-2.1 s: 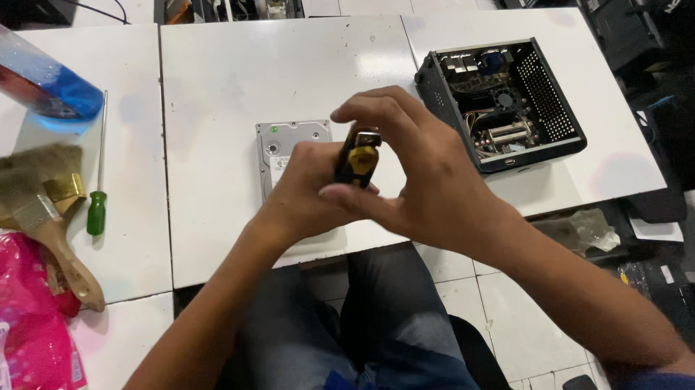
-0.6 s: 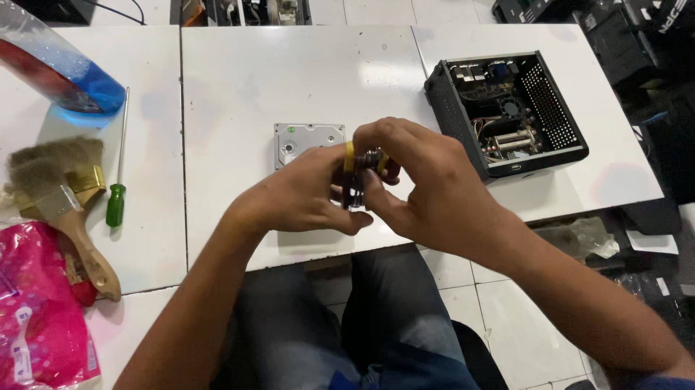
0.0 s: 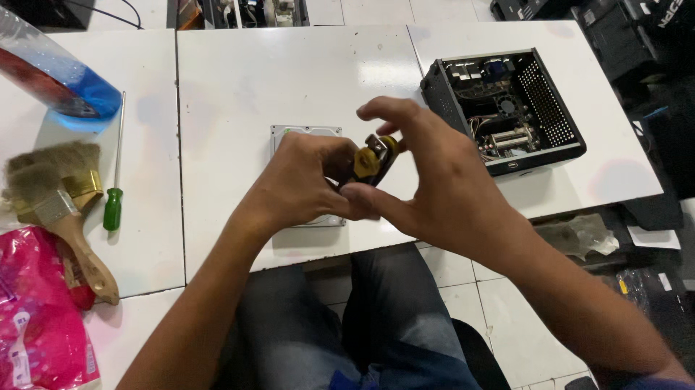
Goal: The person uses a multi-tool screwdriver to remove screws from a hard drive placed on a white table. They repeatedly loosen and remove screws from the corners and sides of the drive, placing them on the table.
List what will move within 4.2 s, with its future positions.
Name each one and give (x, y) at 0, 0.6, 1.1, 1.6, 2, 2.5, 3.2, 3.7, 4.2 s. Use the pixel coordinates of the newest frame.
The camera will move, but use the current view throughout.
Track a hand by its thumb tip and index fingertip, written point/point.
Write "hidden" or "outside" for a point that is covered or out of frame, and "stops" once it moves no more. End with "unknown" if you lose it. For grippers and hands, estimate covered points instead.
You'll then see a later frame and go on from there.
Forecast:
yellow and black folding multi-tool screwdriver: (372, 161) (370, 144) (374, 164) (370, 170) (384, 184) (385, 167) (374, 153) (375, 166) (378, 147)
silver hard drive: (308, 175) (308, 175) (308, 175) (308, 175) (308, 175) (308, 175) (308, 175) (310, 175) (305, 159)
left hand: (375, 213)/(360, 183) (363, 192)/(339, 179) (379, 194)/(384, 131) (382, 214)/(381, 162) (404, 202)/(381, 179) (376, 203)/(360, 188) (389, 197)/(366, 178) (321, 238)/(352, 183) (367, 183)/(370, 162)
right hand: (349, 191)/(365, 117) (342, 159)/(364, 114) (362, 172)/(355, 144) (370, 168)/(361, 147) (406, 206)/(370, 142) (366, 198)/(366, 116) (342, 160)/(375, 121) (362, 185)/(359, 148) (358, 170)/(349, 114)

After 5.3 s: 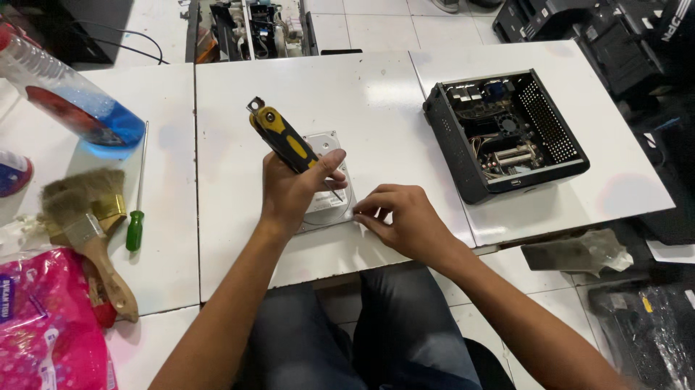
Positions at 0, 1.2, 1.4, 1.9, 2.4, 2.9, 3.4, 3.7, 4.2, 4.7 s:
yellow and black folding multi-tool screwdriver: (285, 139) (332, 147) (350, 133) (264, 144) (264, 131) (270, 150) (279, 156) (298, 156) (301, 132) (309, 151)
silver hard drive: (313, 182) (313, 182) (313, 182) (285, 162) (290, 167) (290, 167) (291, 161) (299, 159) stops
left hand: (345, 150)/(322, 163) (361, 206)/(338, 166) (309, 205)/(316, 169) (274, 192)/(277, 154) (280, 194)/(285, 167) (282, 200)/(286, 179) (314, 233)/(300, 185) (303, 215)/(299, 196) (301, 213)/(296, 196) (302, 214)/(304, 183)
right hand: (359, 219)/(355, 212) (315, 168)/(316, 140) (329, 153)/(341, 120) (248, 179)/(249, 136) (247, 172)/(247, 121) (258, 189)/(254, 140) (272, 196)/(264, 154) (296, 182)/(276, 164) (277, 145)/(280, 93) (302, 183)/(287, 124)

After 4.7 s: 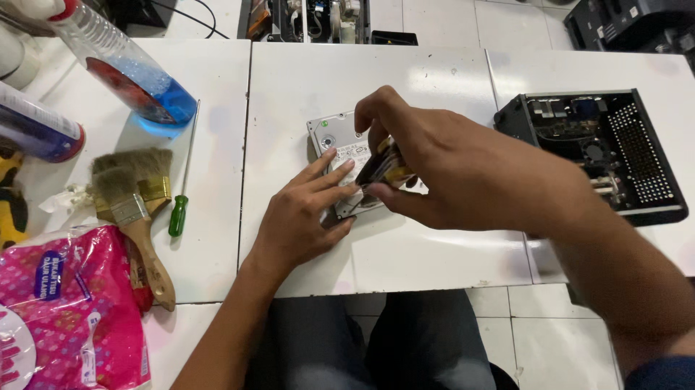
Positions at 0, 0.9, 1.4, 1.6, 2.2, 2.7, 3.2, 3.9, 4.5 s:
yellow and black folding multi-tool screwdriver: (384, 166) (359, 159) (366, 159) (377, 162) (363, 164) (369, 176) (362, 170) (355, 166) (359, 164)
left hand: (351, 219)/(358, 188) (403, 220)/(373, 136) (393, 209)/(366, 180) (392, 202)/(374, 164) (402, 192)/(386, 171) (387, 211)/(380, 191) (371, 205)/(375, 164) (381, 201)/(363, 176) (387, 189)/(342, 189)
right hand: (371, 201)/(364, 132) (332, 160)/(332, 138) (358, 164)/(349, 137) (363, 177)/(358, 141) (336, 180)/(331, 158) (347, 184)/(322, 157) (352, 204)/(323, 158) (373, 152)/(363, 141) (369, 177)/(342, 151)

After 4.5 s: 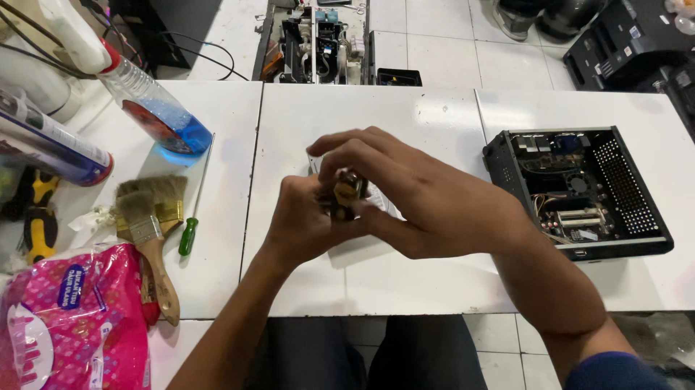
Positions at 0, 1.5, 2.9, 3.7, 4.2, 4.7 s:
yellow and black folding multi-tool screwdriver: (345, 193) (330, 168) (313, 161) stops
left hand: (375, 215)/(334, 215) (344, 211)/(349, 182) (330, 190)/(314, 184) stops
right hand: (346, 205)/(325, 183) (333, 167)/(337, 129) (352, 233)/(355, 235) (350, 231)/(355, 231) (348, 231)/(356, 226) (350, 235)/(348, 218)

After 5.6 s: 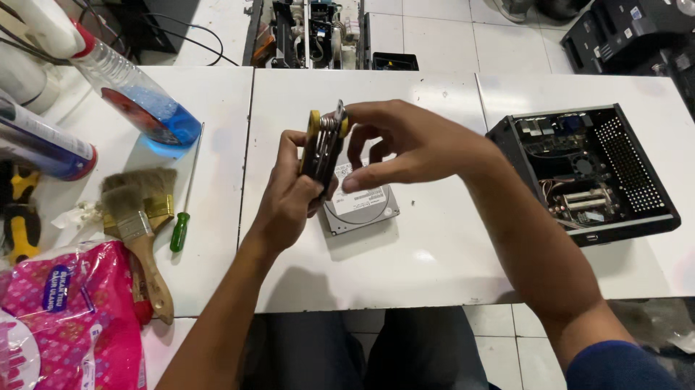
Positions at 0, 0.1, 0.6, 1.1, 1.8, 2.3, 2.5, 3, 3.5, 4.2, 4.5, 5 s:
yellow and black folding multi-tool screwdriver: (323, 152) (339, 151) (413, 74) (373, 122) (381, 128) (383, 133) (385, 139) (378, 120) (361, 139) (363, 125) (367, 130) (364, 133)
silver hard drive: (354, 186) (354, 186) (351, 180) (328, 196) stops
small screw: (375, 178) (380, 175) (406, 161) hidden hidden hidden hidden hidden hidden hidden hidden hidden
left hand: (319, 187)/(321, 153) (325, 189)/(320, 155) (378, 220)/(373, 173) (355, 222)/(353, 194) (353, 219)/(350, 194) (364, 180)/(374, 159) (369, 185)/(368, 160) (375, 182)/(362, 113) (375, 171)/(373, 155) (375, 161)/(372, 105) (380, 157)/(350, 107) (390, 172)/(376, 126)
right hand: (344, 192)/(316, 137) (326, 192)/(303, 157) (380, 84)/(392, 103) (350, 141)/(368, 128) (361, 166)/(367, 136) (374, 173)/(360, 143) (375, 185)/(362, 111) (363, 130)/(373, 99) (343, 131)/(328, 115) (354, 112)/(349, 101) (339, 121)/(349, 106) (357, 124)/(335, 113)

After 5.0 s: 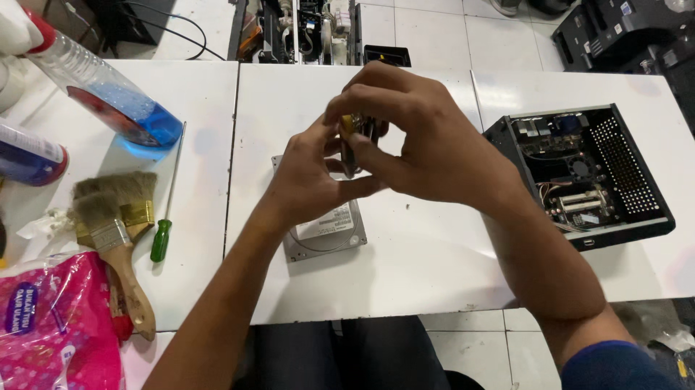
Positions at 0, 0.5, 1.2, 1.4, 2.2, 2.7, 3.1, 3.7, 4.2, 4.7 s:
yellow and black folding multi-tool screwdriver: (357, 139) (354, 136) (343, 138) (358, 134) (363, 136) (363, 130) (283, 88) (307, 109) stops
left hand: (385, 179)/(370, 129) (379, 168)/(364, 146) (379, 168)/(355, 141) (361, 177)/(370, 125) (383, 174)/(370, 146) (367, 174)/(366, 143) (312, 121)/(309, 118) (328, 140)/(321, 129) stops
right hand: (350, 131)/(326, 119) (342, 150)/(337, 106) (352, 144)/(341, 95) (375, 131)/(355, 91) (348, 143)/(350, 107) (357, 146)/(332, 93) (354, 168)/(350, 168) (355, 187)/(362, 188) (357, 185)/(361, 185) (357, 188)/(357, 184)

